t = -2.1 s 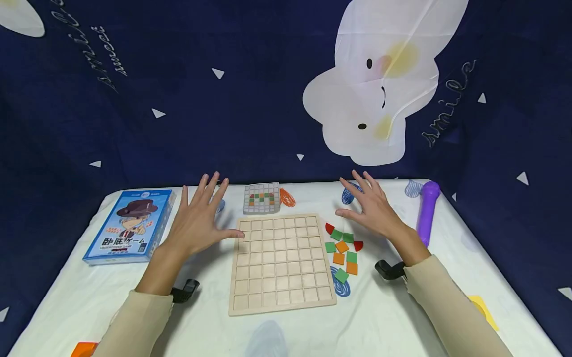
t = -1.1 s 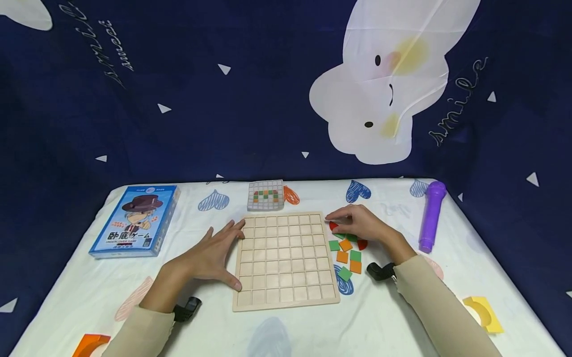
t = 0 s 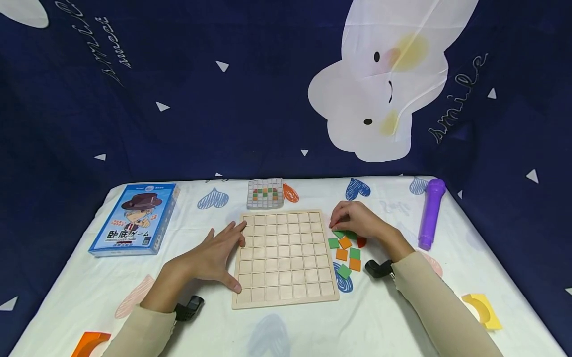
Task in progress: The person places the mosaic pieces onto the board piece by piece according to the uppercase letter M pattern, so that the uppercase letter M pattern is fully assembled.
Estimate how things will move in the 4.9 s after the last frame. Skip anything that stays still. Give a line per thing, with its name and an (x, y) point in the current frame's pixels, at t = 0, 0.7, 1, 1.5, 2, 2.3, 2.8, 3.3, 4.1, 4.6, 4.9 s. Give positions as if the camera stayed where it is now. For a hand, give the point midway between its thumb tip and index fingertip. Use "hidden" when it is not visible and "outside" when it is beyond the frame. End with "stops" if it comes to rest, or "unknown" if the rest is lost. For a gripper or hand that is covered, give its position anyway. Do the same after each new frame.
red quarter-circle tile: (333, 226) (328, 221) (317, 225) (299, 231) (281, 236) (272, 238) (261, 239) stops
right hand: (325, 229) (320, 224) (309, 227) (290, 235) (273, 238) (265, 239) (255, 244) stops

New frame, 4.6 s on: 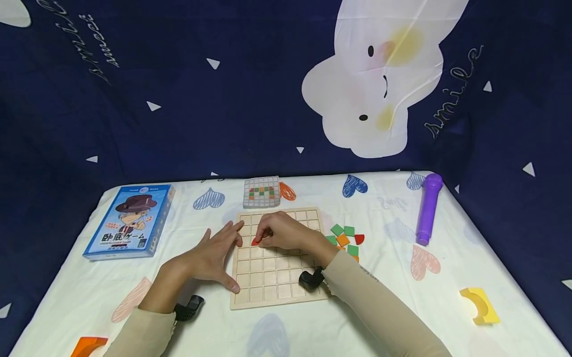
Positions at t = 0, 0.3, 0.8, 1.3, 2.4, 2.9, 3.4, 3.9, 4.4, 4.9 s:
right hand: (251, 246) (250, 245) (251, 246) (253, 244) (322, 236) (329, 233) (331, 236) (331, 237) (329, 234) (321, 230)

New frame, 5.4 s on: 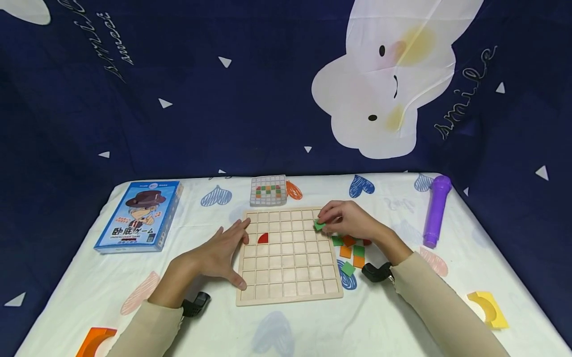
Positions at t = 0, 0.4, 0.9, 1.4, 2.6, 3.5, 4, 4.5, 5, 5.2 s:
green square tile: (319, 226) (301, 229) (284, 234) (275, 236) stops
right hand: (315, 228) (297, 231) (278, 238) (268, 240) (268, 243) (271, 242) (305, 236) (336, 229) (342, 241) (342, 242)

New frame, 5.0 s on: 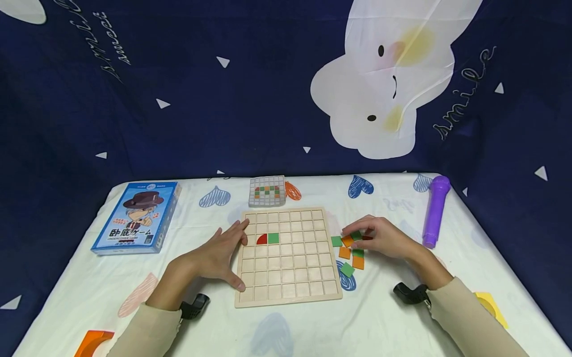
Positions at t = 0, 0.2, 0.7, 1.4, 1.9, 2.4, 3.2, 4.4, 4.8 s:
orange square tile: (348, 241) (348, 242) (348, 242) (349, 240) (350, 237) (340, 234) (313, 235) (285, 237) (285, 238)
right hand: (342, 242) (341, 243) (340, 245) (340, 246) (338, 242) (333, 238) (308, 238) (278, 241) (279, 242)

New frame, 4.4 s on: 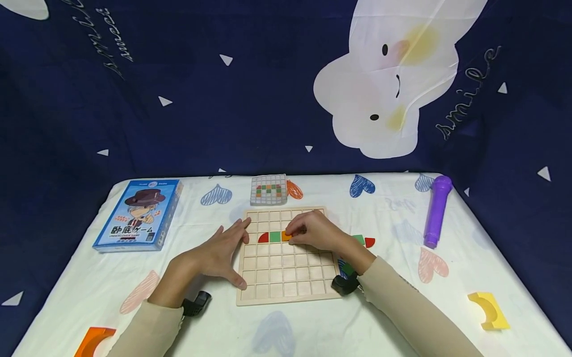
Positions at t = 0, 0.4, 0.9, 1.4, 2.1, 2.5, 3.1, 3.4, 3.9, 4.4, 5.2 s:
green square tile: (338, 241) (338, 241) (338, 241) (338, 241) (338, 241) (338, 241) (338, 241) (339, 241) (340, 243) (340, 242) (327, 235)
right hand: (280, 240) (280, 240) (281, 241) (281, 241) (312, 236) (330, 236) (332, 245) (332, 247) (332, 249) (333, 247) (321, 238)

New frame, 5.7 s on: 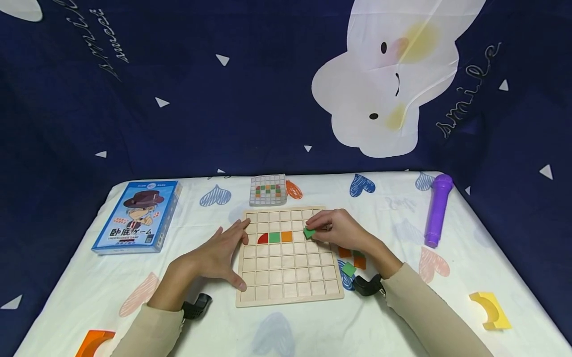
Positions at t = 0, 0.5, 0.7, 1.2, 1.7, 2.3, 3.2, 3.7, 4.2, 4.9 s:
green square tile: (309, 233) (299, 236) stops
right hand: (303, 235) (292, 238) (290, 239) (291, 240) (291, 240) (293, 241) (352, 232) (360, 241) (362, 244) (360, 239)

